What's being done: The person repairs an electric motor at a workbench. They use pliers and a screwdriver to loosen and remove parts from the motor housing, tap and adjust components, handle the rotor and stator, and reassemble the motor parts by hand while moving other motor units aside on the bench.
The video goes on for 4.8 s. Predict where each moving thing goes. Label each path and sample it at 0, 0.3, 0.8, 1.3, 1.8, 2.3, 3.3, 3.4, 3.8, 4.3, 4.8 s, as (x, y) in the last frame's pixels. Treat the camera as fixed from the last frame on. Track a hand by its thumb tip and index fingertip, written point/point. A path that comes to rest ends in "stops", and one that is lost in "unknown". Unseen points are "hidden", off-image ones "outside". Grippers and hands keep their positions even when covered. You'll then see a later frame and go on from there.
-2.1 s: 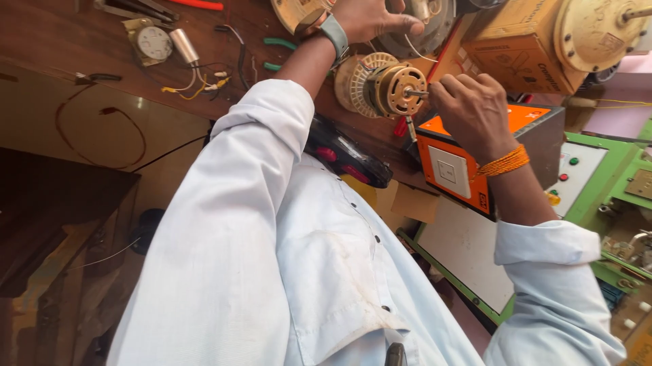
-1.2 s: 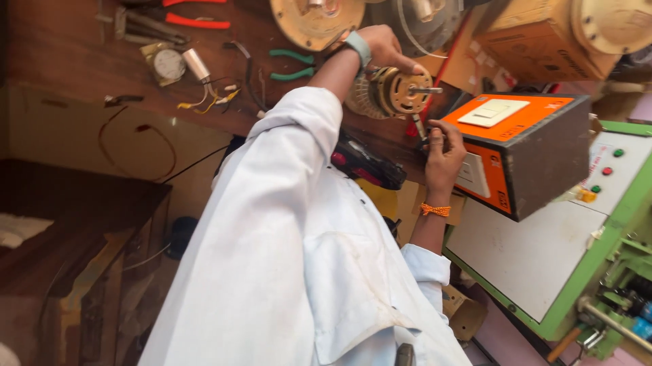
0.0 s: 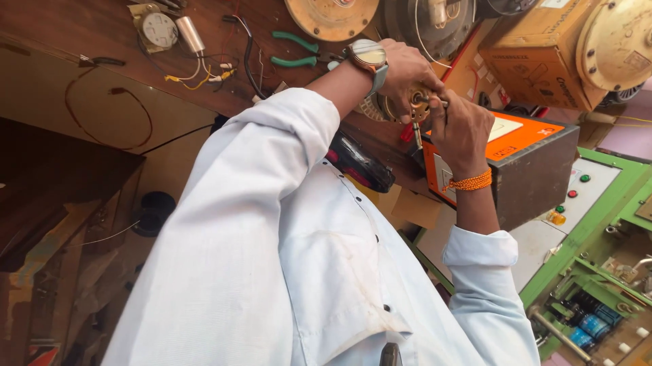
gold slotted motor end cover: (416, 101) (417, 107) (418, 109) (418, 110) (413, 110) (420, 107) (420, 115) (418, 116) (415, 120) (411, 112) (411, 112)
motor body with copper-wound stator and shaft: (388, 103) (386, 109) (388, 111) (389, 112) (385, 114) (390, 109) (391, 112) (390, 113) (386, 123) (384, 106) (384, 106)
left hand: (400, 127)/(440, 91) (404, 129)/(442, 94) (407, 131)/(441, 98) (406, 133)/(447, 99) (402, 142)/(444, 102) (405, 137)/(448, 101) (436, 117)/(446, 108) (435, 119)/(440, 107) (424, 120)/(435, 114) (270, 31)/(264, 37) (300, 49)/(301, 32)
right hand: (431, 98)/(437, 105) (436, 100)/(444, 119) (480, 111)/(458, 103) (433, 117)/(438, 112) (419, 127)/(440, 119) (451, 111)/(454, 110) (454, 151)/(448, 144) (451, 156)/(445, 149) (443, 163)/(437, 157) (422, 173)/(416, 166) (370, 168)/(362, 163)

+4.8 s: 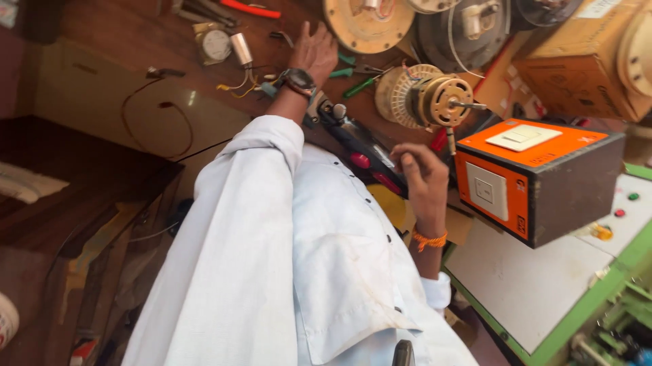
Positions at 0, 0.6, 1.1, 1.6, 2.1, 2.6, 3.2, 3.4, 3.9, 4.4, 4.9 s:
gold slotted motor end cover: (447, 102) (447, 102) (451, 102) (438, 98) (436, 98) (436, 98) (435, 93) (441, 97) (444, 100) (449, 105) (442, 101)
green-handled long-nose pliers: (345, 67) (339, 73) (471, 157) (502, 151) (490, 147) (512, 153) (476, 126) (522, 157) (505, 145) (465, 178) (502, 164)
left hand: (339, 41)/(341, 26) (330, 98)/(316, 88) (449, 116)/(443, 94) (436, 129)/(463, 73) (437, 129)/(474, 70) (438, 127)/(473, 74) (433, 120)/(466, 74) (443, 126)/(486, 74) (446, 130)/(481, 76) (476, 114)/(486, 100) (458, 114)/(480, 82)
right hand: (405, 154)/(396, 150) (395, 155)/(383, 142) (470, 165)/(497, 139) (502, 170)/(521, 141) (481, 147)/(511, 139) (496, 150)/(524, 147) (456, 142)/(489, 115) (503, 155)/(533, 155) (484, 152)/(511, 136) (466, 176)/(453, 151) (520, 175)/(517, 150)

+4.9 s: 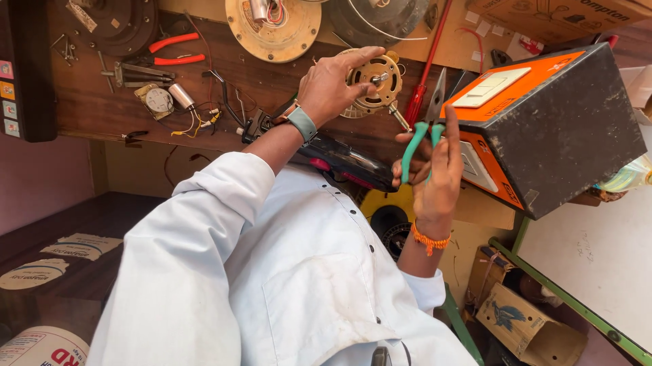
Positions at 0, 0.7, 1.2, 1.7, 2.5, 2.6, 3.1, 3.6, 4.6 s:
gold slotted motor end cover: (376, 82) (377, 78) (377, 77) (376, 89) (367, 90) (365, 89) (376, 82) (367, 78) hidden
motor body with copper-wound stator and shaft: (360, 98) (358, 93) (356, 94) (353, 98) (348, 103) (343, 102) (357, 99) (359, 90) (344, 79)
green-handled long-nose pliers: (427, 132) (415, 106) (397, 105) (423, 168) (401, 172) (400, 170) (403, 184) (395, 114) (380, 112)
left hand: (373, 92)/(381, 50) (370, 82)/(375, 45) (369, 80)/(369, 47) (383, 90)/(414, 76) (381, 87)/(373, 81) (378, 94)/(376, 68) (369, 110)/(382, 48) (369, 107)/(365, 38) (560, 72)/(585, 56)
right hand: (445, 140)/(448, 110) (419, 102)/(428, 93) (397, 95)/(395, 92) (417, 170)/(417, 141) (383, 179)/(392, 151) (382, 177)/(389, 148) (386, 189)/(393, 168) (372, 114)/(402, 96) (554, 146)/(553, 137)

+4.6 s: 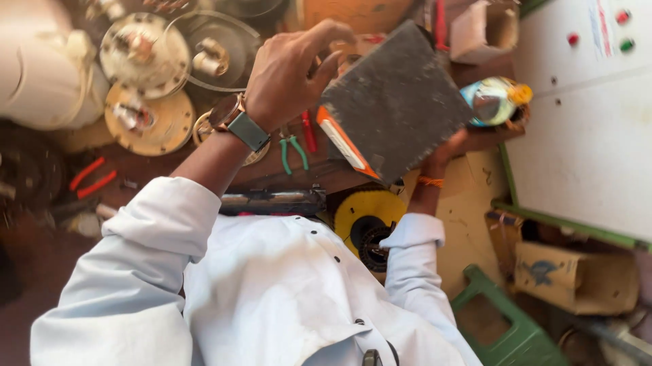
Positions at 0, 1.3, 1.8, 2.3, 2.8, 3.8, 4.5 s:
gold slotted motor end cover: hidden (235, 124) (235, 124) (235, 124) (235, 124) (243, 129) (248, 120)
motor body with copper-wound stator and shaft: (229, 134) (229, 134) (229, 134) (229, 134) (229, 134) (239, 149) (250, 136)
pink-handled combination pliers: hidden hidden outside (387, 50) (303, 143) (244, 188) (247, 175)
left hand: (342, 57)/(348, 38) (143, 105)/(162, 103) (120, 114)/(151, 114) (275, 210)/(242, 149) (274, 191)/(276, 184) (234, 128)/(237, 114) (247, 156)/(235, 109)
right hand: (443, 103)/(441, 96) (395, 39)/(406, 26) outside unknown

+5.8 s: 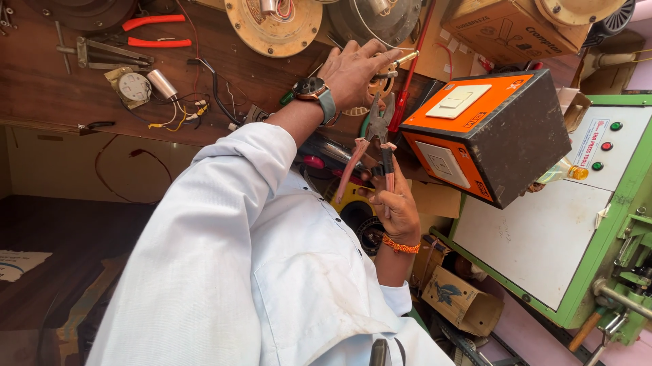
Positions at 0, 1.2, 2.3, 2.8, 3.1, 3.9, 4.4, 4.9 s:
gold slotted motor end cover: (379, 79) (380, 73) (379, 83) (362, 70) (378, 84) (375, 79) (374, 79) (380, 76)
motor body with copper-wound stator and shaft: (361, 97) (361, 95) (352, 100) (346, 84) (361, 94) (349, 88) (355, 82) (357, 80)
pink-handled combination pliers: (374, 142) (374, 134) (364, 143) (384, 205) (435, 198) (405, 86) hidden hidden
left hand: (380, 109)/(400, 52) (398, 90)/(386, 50) (398, 85)/(382, 69) (358, 41)/(382, 20) (394, 50)/(383, 52) (365, 117)/(411, 38) (358, 113)/(375, 29) (365, 107)/(374, 38)
right hand: (375, 200)/(376, 145) (381, 167)/(363, 140) (374, 170)/(355, 163) (381, 231)/(370, 208) (420, 221)/(413, 197) (382, 67)/(418, 55) (378, 97)/(413, 57) (363, 105)/(382, 38)

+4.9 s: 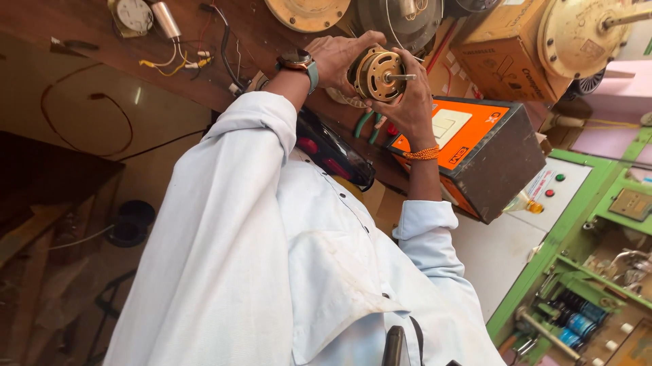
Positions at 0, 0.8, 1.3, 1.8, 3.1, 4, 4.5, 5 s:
gold slotted motor end cover: (383, 76) (383, 74) (588, 133) (523, 161) stops
motor body with copper-wound stator and shaft: (358, 76) (356, 73) (378, 71) (378, 73) (379, 76) (381, 79) (382, 77) (380, 74)
left hand: (361, 104)/(385, 39) (358, 96)/(380, 34) (366, 104)/(396, 34) (370, 30)/(363, 15) (370, 49)/(363, 35) (377, 106)/(374, 37) (371, 104)/(382, 37) unknown
right hand: (361, 100)/(394, 40) (353, 93)/(396, 38) (560, 157)/(615, 118) (500, 166)/(558, 148) (403, 86)/(430, 82) (367, 113)/(389, 51) (369, 98)/(388, 50) (399, 114)/(404, 106)

